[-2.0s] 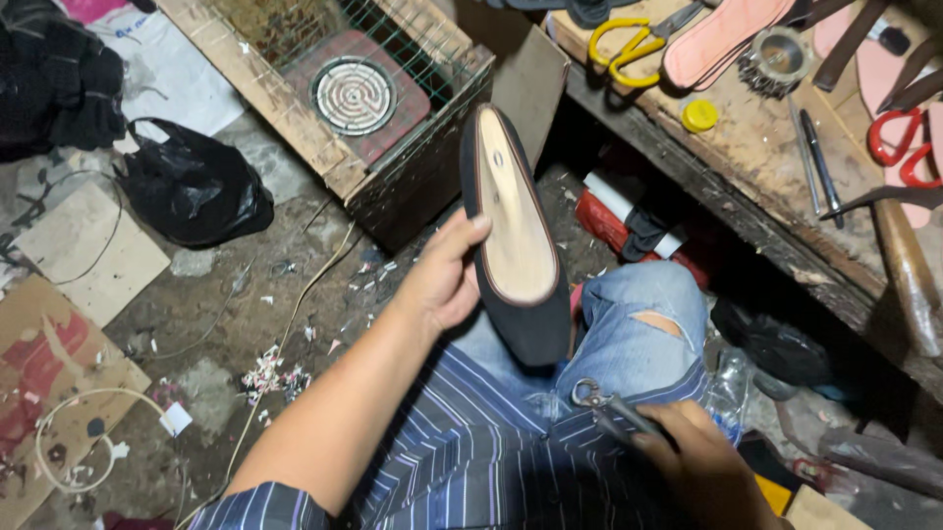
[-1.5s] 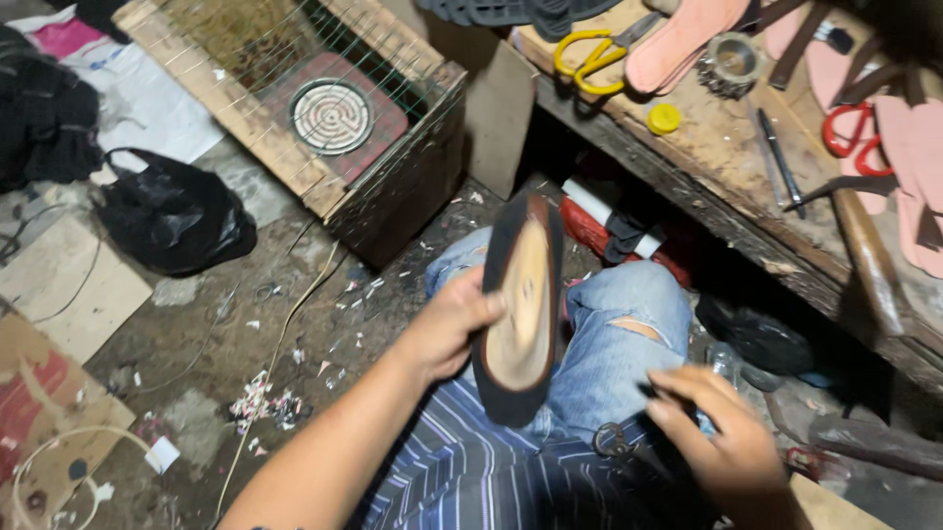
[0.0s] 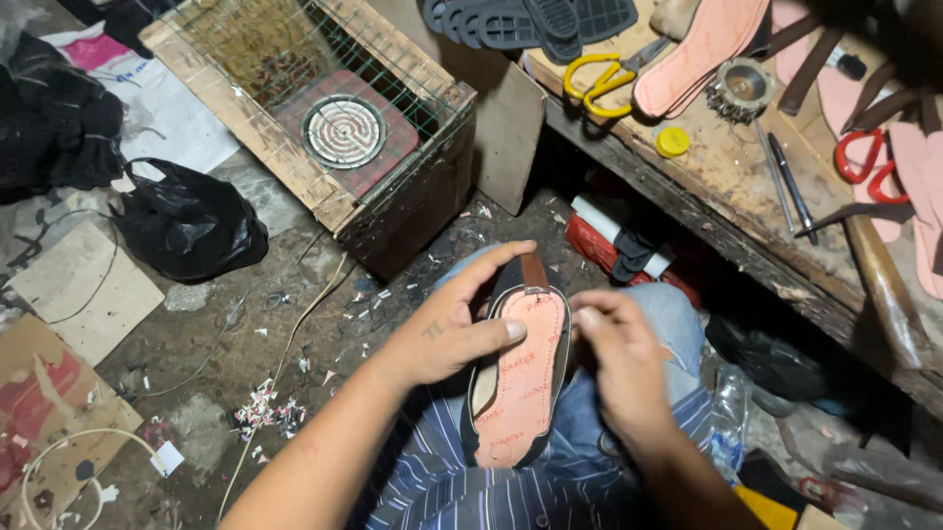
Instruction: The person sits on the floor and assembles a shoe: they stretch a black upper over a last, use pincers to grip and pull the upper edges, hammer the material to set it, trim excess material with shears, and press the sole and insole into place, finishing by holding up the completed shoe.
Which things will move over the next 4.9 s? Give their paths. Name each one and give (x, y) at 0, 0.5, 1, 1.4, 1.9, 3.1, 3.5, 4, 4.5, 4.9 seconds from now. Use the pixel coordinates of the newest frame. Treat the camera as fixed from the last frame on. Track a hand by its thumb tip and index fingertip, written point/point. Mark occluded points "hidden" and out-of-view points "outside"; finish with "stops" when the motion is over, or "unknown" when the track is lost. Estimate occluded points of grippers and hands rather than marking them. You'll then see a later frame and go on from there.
black shoe upper on a wooden last: (519, 361) (544, 381) (548, 385) (561, 376) (530, 268) (599, 367) (580, 366) (561, 354) (563, 240) (518, 225)
metal pincers with gray handles: (619, 450) (619, 450) (619, 450) (627, 458) (632, 464) (655, 466) (665, 477) (663, 473) (609, 288) (559, 269)
left hand: (523, 334)/(537, 246) (560, 375)/(578, 271) (566, 342)/(582, 280) (603, 394)/(591, 276) (547, 317)/(529, 193) (629, 403)/(634, 312) (623, 415)/(648, 341) (617, 413)/(651, 349) (571, 267)/(557, 161) (526, 242)/(517, 145)
right hand: (576, 315)/(571, 293) (603, 332)/(603, 318) (593, 359)/(584, 329) (636, 343)/(643, 335) (622, 492)/(650, 442) (649, 521)/(643, 445) outside/(654, 490) (664, 518)/(638, 475) (579, 302)/(615, 276) (551, 299)/(552, 280)

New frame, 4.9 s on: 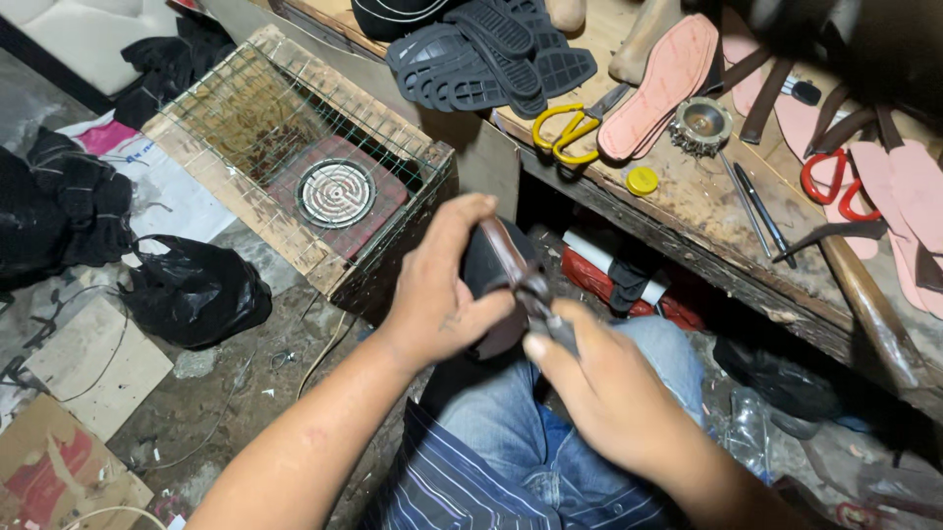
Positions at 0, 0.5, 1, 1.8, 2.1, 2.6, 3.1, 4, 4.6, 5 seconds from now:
black shoe upper on a wooden last: (498, 277) (508, 312) (592, 383) (544, 376) (539, 367) (526, 317) (535, 346) (551, 356) (555, 359) (571, 360)
metal pincers with gray handles: (545, 314) (562, 391) (689, 398) (622, 436) (617, 438) (586, 364) (638, 438) (642, 454) (665, 478) (652, 487)
left hand: (508, 292)/(489, 202) (508, 357)/(521, 257) (578, 410)/(618, 317) (525, 411)/(584, 321) (539, 412)/(574, 314) (531, 347)/(528, 253) (638, 373)/(651, 332) (636, 400)/(667, 366) (638, 412)/(669, 369) (622, 406)/(667, 336)
right hand: (541, 344)/(540, 324) (591, 407)/(549, 395) (682, 458)/(634, 414) (633, 482)/(608, 466) (622, 467)/(589, 444) (561, 376)/(573, 364) (637, 415)/(611, 398) (642, 456)/(619, 429) (664, 460)/(632, 460) (647, 499)/(614, 459)

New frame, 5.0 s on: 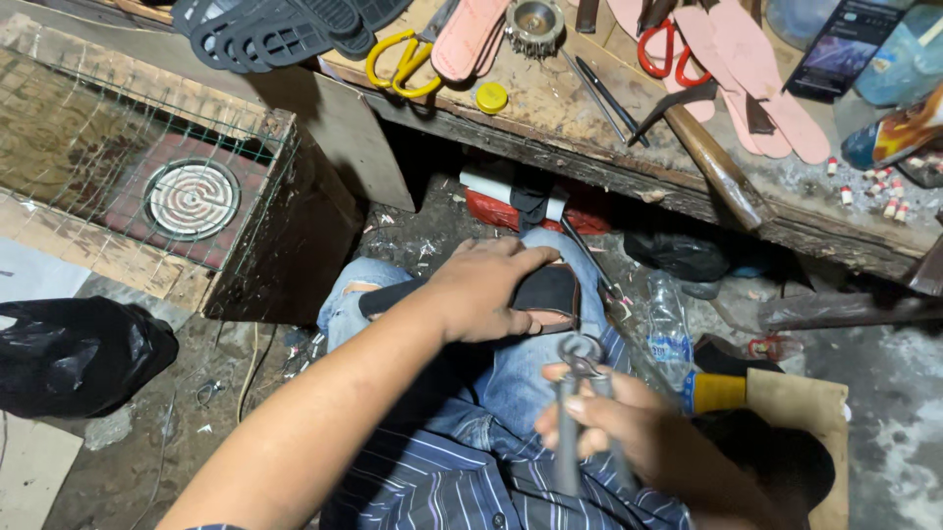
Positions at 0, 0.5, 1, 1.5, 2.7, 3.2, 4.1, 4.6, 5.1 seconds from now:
black shoe upper on a wooden last: (479, 297) (422, 301) (428, 314) (347, 273) (428, 361) (421, 354) (470, 291) stops
metal pincers with gray handles: (582, 387) (511, 367) (510, 363) (482, 356) hidden hidden (604, 379) (485, 360) (480, 345)
left hand: (535, 325)/(559, 247) (446, 337)/(405, 221) (445, 333)/(390, 247) (381, 307)/(298, 204) (408, 272)/(394, 250) (375, 263)/(363, 242) (423, 328)/(422, 300) (416, 355)/(426, 319) (418, 344)/(420, 308)
right hand: (577, 400)/(546, 374) (519, 399)/(503, 343) (471, 373)/(488, 350) (490, 390)/(488, 357) (451, 297)/(452, 295) (470, 349)/(469, 318) (597, 404)/(596, 374) (498, 393)/(491, 344) (475, 362)/(481, 328)

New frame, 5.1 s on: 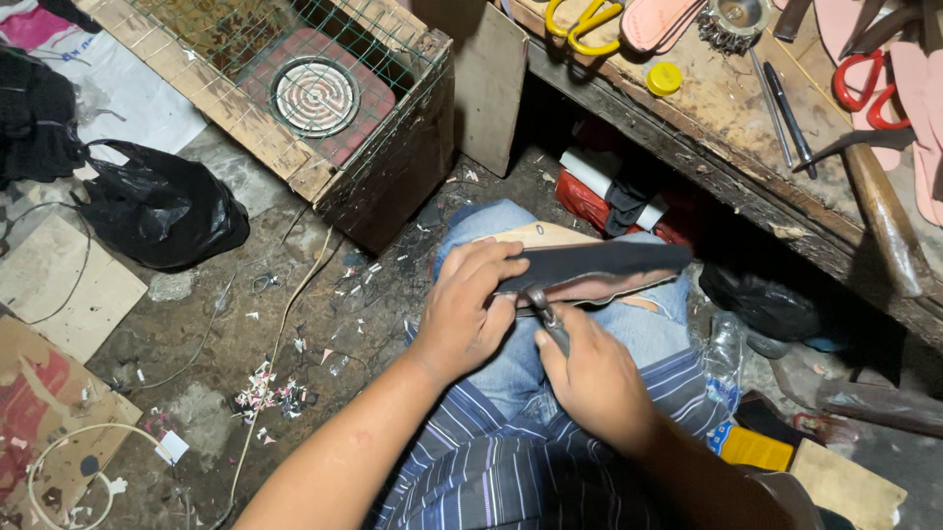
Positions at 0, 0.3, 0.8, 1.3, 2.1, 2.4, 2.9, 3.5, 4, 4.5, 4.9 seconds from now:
metal pincers with gray handles: (551, 322) (551, 299) (543, 309) (591, 300) (572, 295) (614, 293) (606, 302) (598, 320) (611, 296) (616, 303) (628, 415)
left hand: (503, 300)/(520, 267) (508, 281)/(517, 243) (506, 290)/(516, 236) (536, 279)/(534, 228) (552, 271)/(557, 226) (560, 278)/(561, 225) (551, 281)/(551, 233) (575, 281)/(562, 232) (589, 262)/(570, 235) (602, 273)/(576, 243) (602, 281)/(573, 233)
right hand: (542, 337)/(556, 307) (541, 315)/(557, 292) (548, 335)/(562, 324) (597, 333)/(603, 283) (581, 335)/(602, 314) (604, 321)/(617, 287) (605, 320)/(621, 291) (597, 333)/(572, 320) (608, 313)/(608, 306) (612, 332)/(615, 321) (648, 420)/(656, 369)

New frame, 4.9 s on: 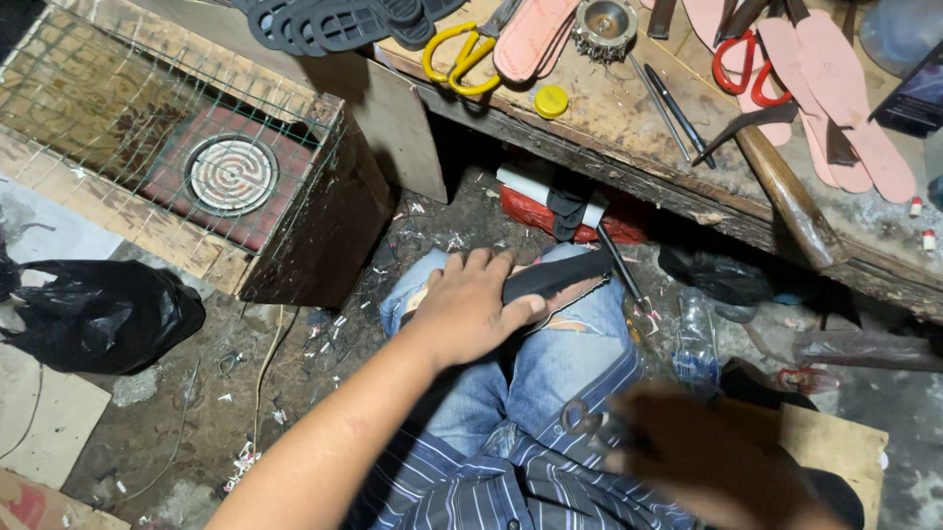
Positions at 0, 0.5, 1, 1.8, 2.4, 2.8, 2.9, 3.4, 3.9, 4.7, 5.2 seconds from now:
black shoe upper on a wooden last: (523, 284) (528, 293) (521, 301) (512, 296) (509, 308) (499, 293) (502, 281) (521, 283) (507, 301) (514, 296) (513, 292)
metal pincers with gray handles: (600, 430) (607, 440) (607, 440) hidden hidden hidden hidden (590, 420) (602, 334) (579, 303) (574, 313)
wooden-handled hammer: (784, 185) (773, 182) (635, 330) (608, 329) (700, 233) (805, 193) stops
left hand: (543, 304)/(511, 258) (535, 320)/(515, 264) (527, 320)/(520, 301) (464, 323)/(468, 280) (458, 349)/(431, 294) (450, 334)/(421, 256) (471, 321)/(419, 230) (507, 304)/(520, 250) (544, 302)/(541, 257) stops
right hand: (621, 431)/(620, 375) (756, 250)/(807, 234) (635, 370)/(652, 362) (585, 375)/(589, 346) (688, 273)/(728, 260) (681, 296)/(711, 232) (613, 339)/(626, 267) (574, 449)/(584, 383) (610, 373)/(613, 330) (577, 324)/(593, 300) (578, 341)/(596, 326)

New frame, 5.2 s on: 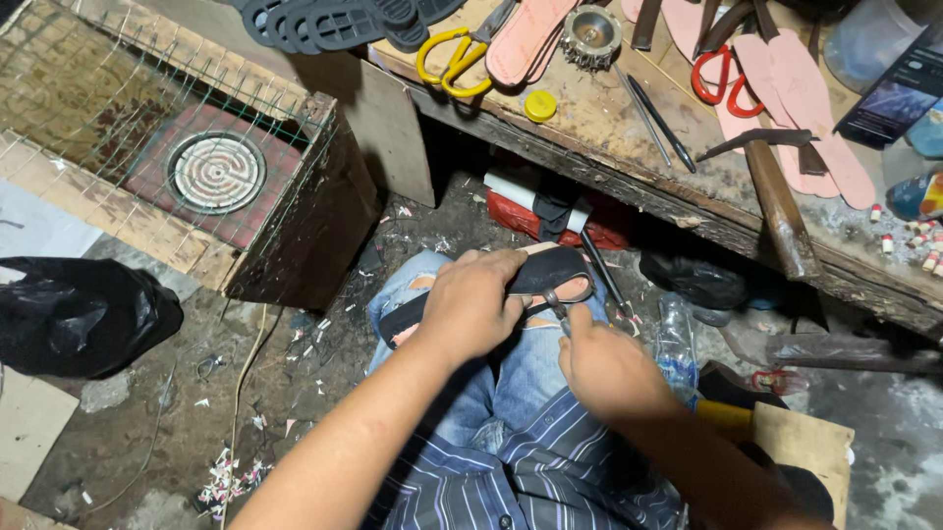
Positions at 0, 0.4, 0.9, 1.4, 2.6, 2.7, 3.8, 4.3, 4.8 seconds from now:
black shoe upper on a wooden last: (501, 291) (514, 284) (510, 289) (497, 295) (468, 276) (468, 274) (472, 284) (475, 283) (484, 299)
metal pincers with gray handles: (560, 314) (565, 317) (554, 309) (584, 333) (512, 336) (503, 337) (490, 335) (498, 337) (487, 363)
left hand: (525, 301)/(526, 261) (542, 278)/(535, 253) (522, 307)/(524, 246) (485, 329)/(487, 261) (442, 322)/(454, 257) (433, 330)/(451, 260) (458, 331)/(472, 272) (458, 345)/(472, 280) (453, 364)/(469, 287)
right hand: (564, 341)/(581, 327) (564, 345)/(575, 315) (562, 338)/(579, 316) (564, 350)/(569, 328) (497, 352)/(477, 345) (496, 362)/(475, 349) (503, 361)/(505, 305) (521, 365)/(517, 315) (491, 384)/(493, 352)

